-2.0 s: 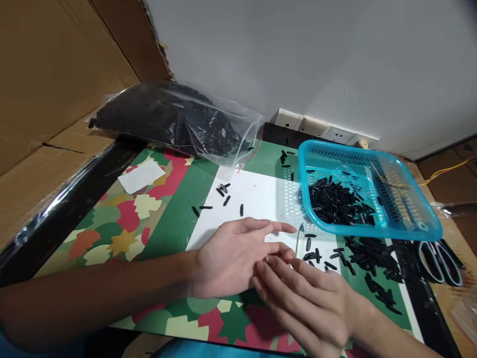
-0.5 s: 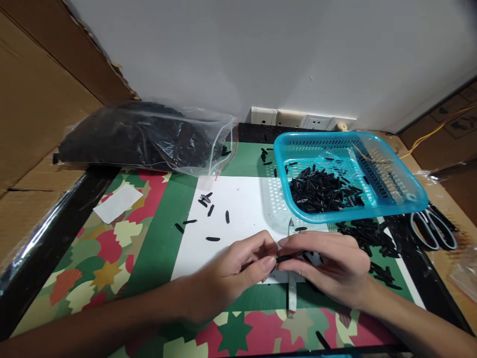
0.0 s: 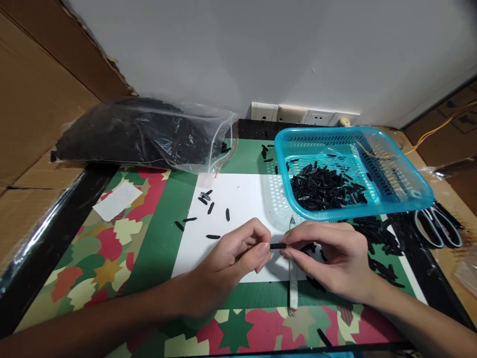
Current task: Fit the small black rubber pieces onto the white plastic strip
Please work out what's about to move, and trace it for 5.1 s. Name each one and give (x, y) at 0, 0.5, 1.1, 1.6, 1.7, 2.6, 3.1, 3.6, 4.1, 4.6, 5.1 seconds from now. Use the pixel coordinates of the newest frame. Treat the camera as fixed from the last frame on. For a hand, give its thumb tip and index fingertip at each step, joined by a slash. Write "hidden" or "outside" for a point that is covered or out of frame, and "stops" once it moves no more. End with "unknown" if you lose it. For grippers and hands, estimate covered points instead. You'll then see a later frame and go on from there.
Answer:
small black rubber piece: (277, 246) (275, 246) (277, 240) (276, 245) (276, 246) (275, 245) (313, 209) hidden hidden hidden hidden
small black rubber piece: hidden hidden hidden hidden hidden hidden hidden (257, 263) (276, 252) (277, 249) (275, 245)
left hand: (269, 242)/(264, 257) (270, 236)/(268, 253) (270, 238)/(264, 251) (271, 237)/(265, 256) (271, 240)/(265, 255) (269, 242)/(264, 255) (262, 226)/(267, 242) (250, 285)/(271, 246) (271, 243)/(277, 250) (275, 246)/(270, 263) (269, 239)/(265, 262)
right hand: (287, 255)/(286, 252) (285, 253)/(284, 252) (286, 248)/(286, 246) (286, 252)/(282, 253) (286, 251)/(282, 253) (283, 252)/(280, 250) (318, 215)/(316, 207) (273, 309)/(262, 290) (305, 282)/(279, 274) (291, 256)/(283, 254) (296, 249)/(282, 253)

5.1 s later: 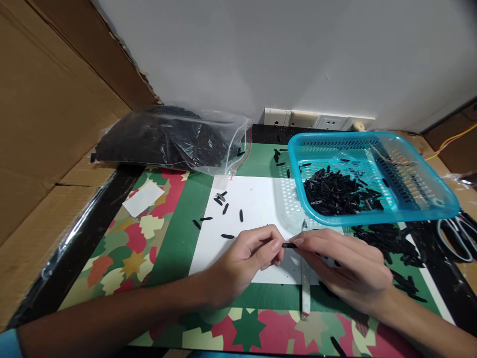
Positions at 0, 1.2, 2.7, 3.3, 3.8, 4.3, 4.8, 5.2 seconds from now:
small black rubber piece: (289, 245) (289, 242) (288, 245) (290, 247) (352, 190) hidden hidden hidden
small black rubber piece: hidden hidden hidden hidden hidden hidden (275, 256) (287, 242)
left hand: (284, 239)/(278, 261) (283, 239)/(279, 261) (283, 244)/(278, 259) (285, 243)/(279, 257) (274, 247)/(275, 239) (283, 256)/(285, 204) (283, 235)/(280, 217) (284, 240)/(288, 246)
right hand: (309, 250)/(297, 252) (300, 249)/(295, 248) (300, 252)/(297, 252) (300, 255)/(296, 255) (354, 203)/(355, 191) (293, 281)/(269, 264) (299, 268)/(281, 267) (309, 253)/(296, 255)

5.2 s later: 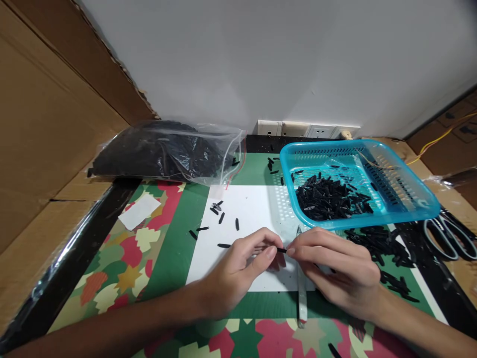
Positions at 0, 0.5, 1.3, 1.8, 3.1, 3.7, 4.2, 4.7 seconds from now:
small black rubber piece: (282, 250) (282, 252) (283, 248) (284, 249) (282, 252) (317, 256) hidden hidden
left hand: (279, 247)/(284, 253) (278, 246)/(272, 276) (281, 248)/(278, 263) (278, 247)/(276, 269) (277, 247)/(273, 281) (280, 252)/(279, 272) (260, 201)/(271, 201) (232, 164)/(228, 153)
right hand: (303, 259)/(290, 262) (296, 260)/(286, 257) (295, 255)/(287, 253) (296, 254)/(288, 255) (294, 255)/(288, 263) (320, 250)/(314, 251) (321, 245)/(310, 236) (330, 277)/(302, 259)

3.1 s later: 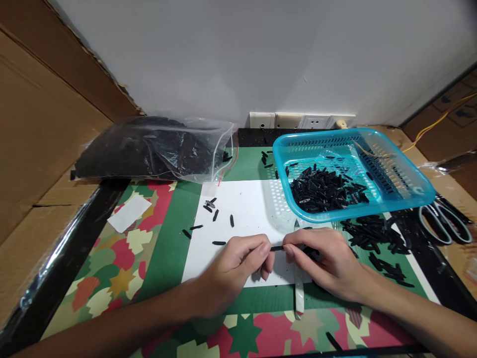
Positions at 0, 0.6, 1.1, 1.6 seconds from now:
small black rubber piece: (277, 248) (311, 250) hidden hidden
left hand: (271, 242)/(269, 276) (274, 248)/(274, 267) (252, 197)/(264, 197) (224, 160)/(219, 148)
right hand: (289, 250)/(283, 258) (314, 244)/(309, 245) (316, 239)/(304, 230) (325, 271)/(297, 254)

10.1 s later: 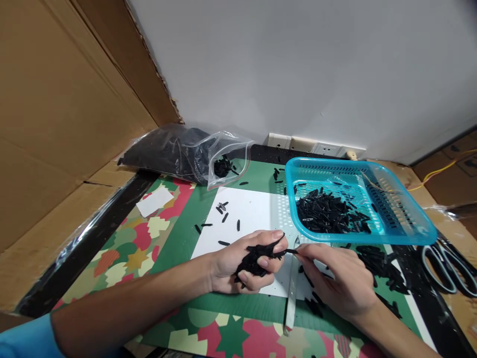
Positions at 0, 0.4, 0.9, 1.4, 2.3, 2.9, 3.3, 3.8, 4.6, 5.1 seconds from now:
handful of black rubber pieces: (257, 260) (260, 269) (259, 270) (260, 272) (262, 272) (262, 266) stops
left hand: (280, 230)/(273, 251) (285, 240)/(278, 265) (287, 242)/(277, 263) (289, 244)/(278, 267) (291, 244)/(280, 265) (288, 238)/(278, 259) (290, 239)/(279, 261) stops
right hand: (304, 255)/(299, 260) (312, 257)/(305, 262) (309, 256)/(299, 260) (325, 289)/(300, 273) (305, 261)/(296, 255) (304, 255)/(298, 256) stops

